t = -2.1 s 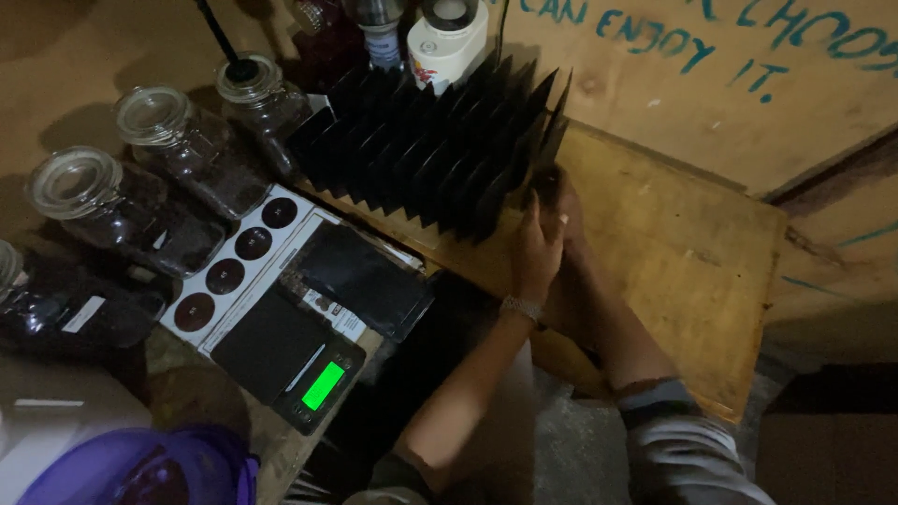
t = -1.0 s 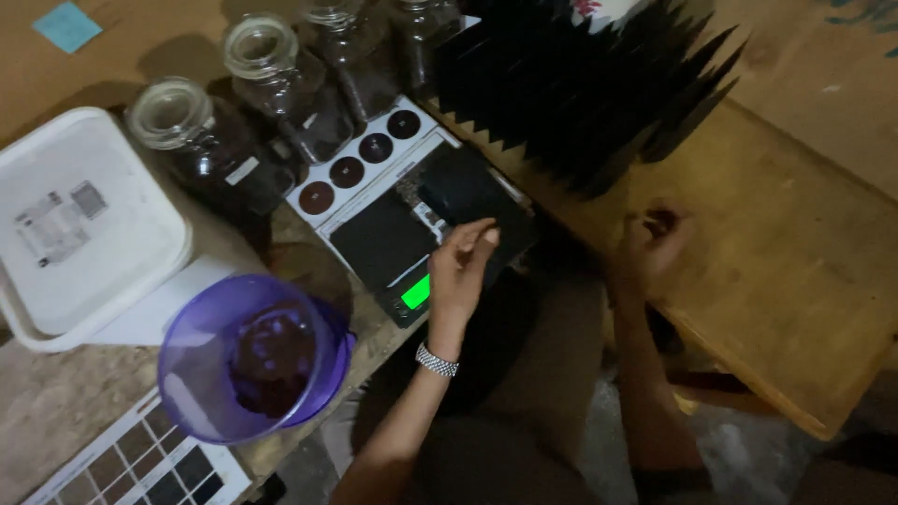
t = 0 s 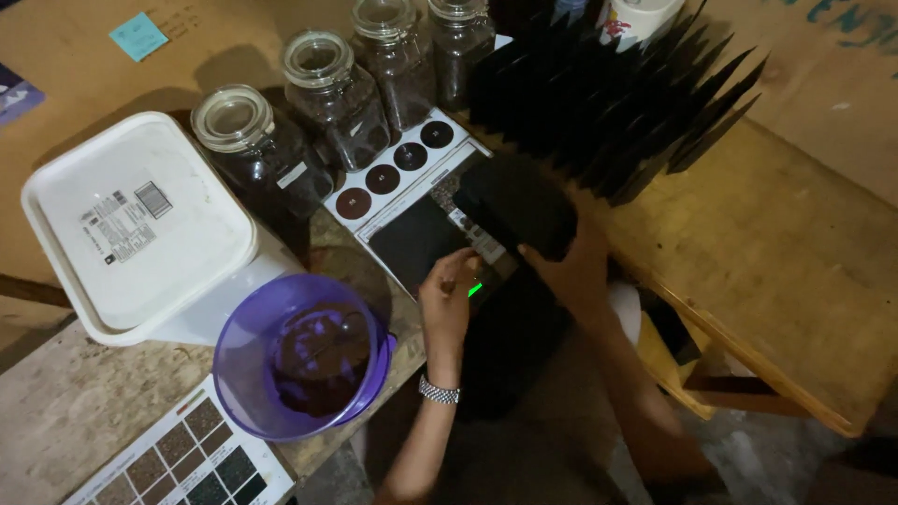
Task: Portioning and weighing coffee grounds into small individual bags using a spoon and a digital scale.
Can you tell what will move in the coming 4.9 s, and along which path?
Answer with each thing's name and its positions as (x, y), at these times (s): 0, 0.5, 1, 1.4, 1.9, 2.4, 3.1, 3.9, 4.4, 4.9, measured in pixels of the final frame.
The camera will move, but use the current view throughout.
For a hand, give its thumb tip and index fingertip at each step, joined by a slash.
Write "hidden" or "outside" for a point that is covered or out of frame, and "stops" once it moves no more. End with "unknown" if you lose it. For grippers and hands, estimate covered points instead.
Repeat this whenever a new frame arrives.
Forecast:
black foil coffee bag: (516, 208) (486, 220) (488, 228) (472, 225) (473, 223) (498, 224) (511, 237) (491, 245) (530, 203) (515, 211)
left hand: (472, 262)/(470, 247) (485, 255)/(491, 276) (495, 259)/(486, 261) (492, 263)/(478, 261) (498, 259)/(484, 274) (515, 260)/(502, 271) (502, 247)/(474, 228) (492, 239)/(466, 222) (456, 245)/(463, 236) (446, 251)/(455, 245)
right hand: (523, 244)/(573, 187) (543, 250)/(572, 226) (520, 254)/(521, 243) (506, 255)/(513, 248) (522, 245)/(525, 239) (532, 256)/(533, 263) (537, 254)/(537, 236) (502, 263)/(511, 263) (585, 175)/(590, 199) (565, 183)/(574, 209)

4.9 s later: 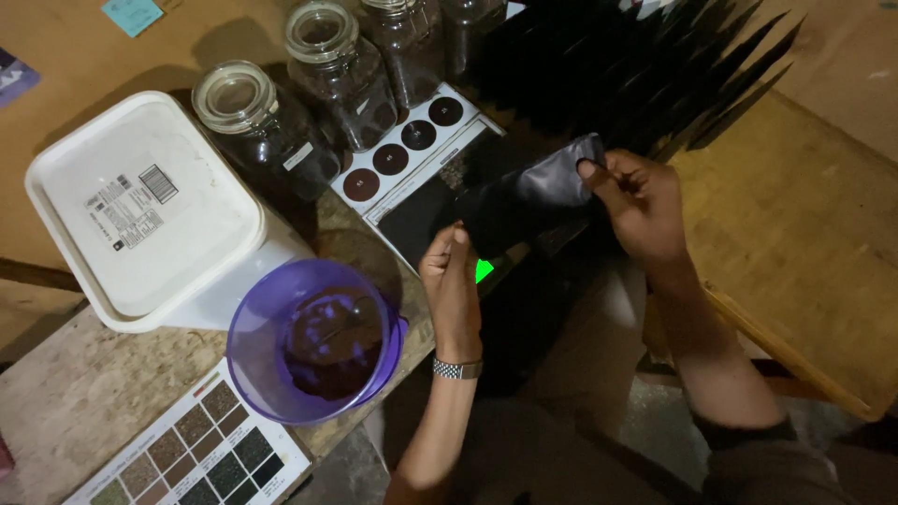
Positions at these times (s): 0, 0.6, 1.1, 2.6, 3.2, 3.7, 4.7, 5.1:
black foil coffee bag: (530, 194) (541, 199) (540, 178) (312, 252) (111, 425) (142, 408) (123, 423) (123, 422)
small metal spoon: hidden hidden hidden hidden hidden hidden (257, 346) (272, 333)
left hand: (460, 235)/(469, 229) (484, 259)/(476, 233) (474, 245)/(470, 232) (370, 274)/(374, 283) (132, 431)/(164, 392) (142, 419)/(182, 376) (140, 422)/(174, 374) (140, 419)/(172, 373)
right hand: (586, 165)/(595, 192) (592, 153)/(599, 176) (599, 156)/(601, 179) (434, 340)/(366, 251) (295, 345)/(297, 345) (294, 370)/(291, 358) (276, 348)/(232, 329) (294, 324)/(276, 325)

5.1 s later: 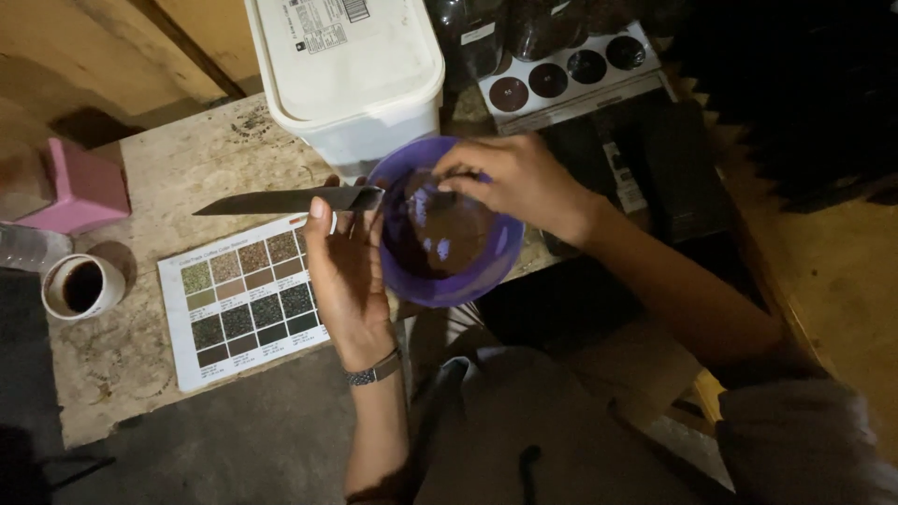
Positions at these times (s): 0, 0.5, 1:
small metal spoon: (428, 187) (436, 239) (449, 205)
left hand: (312, 204)/(331, 181) (317, 206)/(336, 182) (330, 203)/(346, 196)
right hand: (448, 188)/(436, 180) (459, 231)/(456, 239) (475, 215)/(481, 215)

